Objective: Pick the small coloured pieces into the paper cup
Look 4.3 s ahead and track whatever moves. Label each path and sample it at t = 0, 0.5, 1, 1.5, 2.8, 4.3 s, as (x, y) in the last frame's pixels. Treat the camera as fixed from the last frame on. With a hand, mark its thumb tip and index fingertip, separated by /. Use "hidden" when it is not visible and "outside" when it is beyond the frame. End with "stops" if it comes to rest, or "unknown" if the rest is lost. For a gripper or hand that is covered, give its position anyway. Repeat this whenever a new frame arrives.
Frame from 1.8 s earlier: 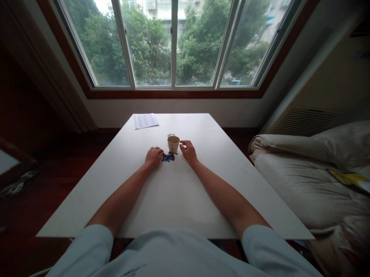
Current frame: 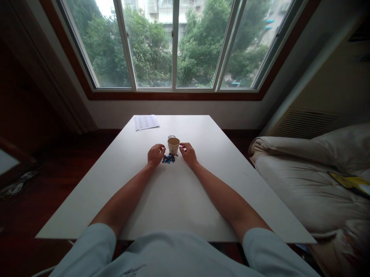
small coloured piece: (165, 148) (166, 142) (168, 141) hidden hidden hidden
left hand: (164, 149)/(165, 148) (166, 143)/(166, 142) (169, 143)/(169, 142) (168, 142)/(168, 140) (165, 153)/(166, 153) (169, 156)/(167, 156)
right hand: (181, 147)/(180, 145) (179, 150)/(177, 152) (176, 153)/(175, 156) (175, 154)/(175, 156) (180, 156)/(177, 156) (177, 158)/(176, 158)

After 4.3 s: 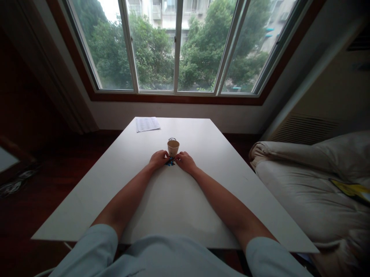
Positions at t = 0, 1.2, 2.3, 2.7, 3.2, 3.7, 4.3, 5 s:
small coloured piece: (168, 156) (165, 147) (171, 145) hidden hidden hidden hidden hidden
small coloured piece: hidden hidden hidden hidden hidden (174, 160) (174, 159) (180, 148)
left hand: (169, 158)/(168, 158) (165, 149)/(166, 148) (170, 152)/(173, 144) (170, 152)/(173, 145) (166, 150)/(169, 146) (164, 149)/(167, 146) (165, 154)/(166, 154) (168, 156)/(168, 157)
right hand: (177, 160)/(176, 160) (179, 160)/(175, 160) (179, 159)/(175, 160) (179, 161)/(175, 161) (176, 164)/(174, 162) (177, 163)/(175, 161) (176, 162)/(175, 161) (182, 149)/(181, 149)

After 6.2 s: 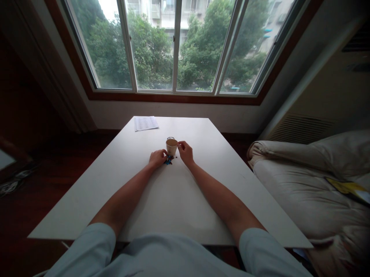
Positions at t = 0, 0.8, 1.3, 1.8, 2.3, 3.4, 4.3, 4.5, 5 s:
small coloured piece: hidden (168, 154) (171, 153) (173, 152) (176, 148) hidden hidden hidden hidden
right hand: (180, 145)/(178, 145) (176, 154)/(174, 155) (174, 156)/(171, 156) (174, 155)/(171, 156) (179, 151)/(174, 150) (180, 150)/(176, 145) (178, 153)/(175, 152) (176, 155)/(174, 155) (175, 158)/(173, 159)

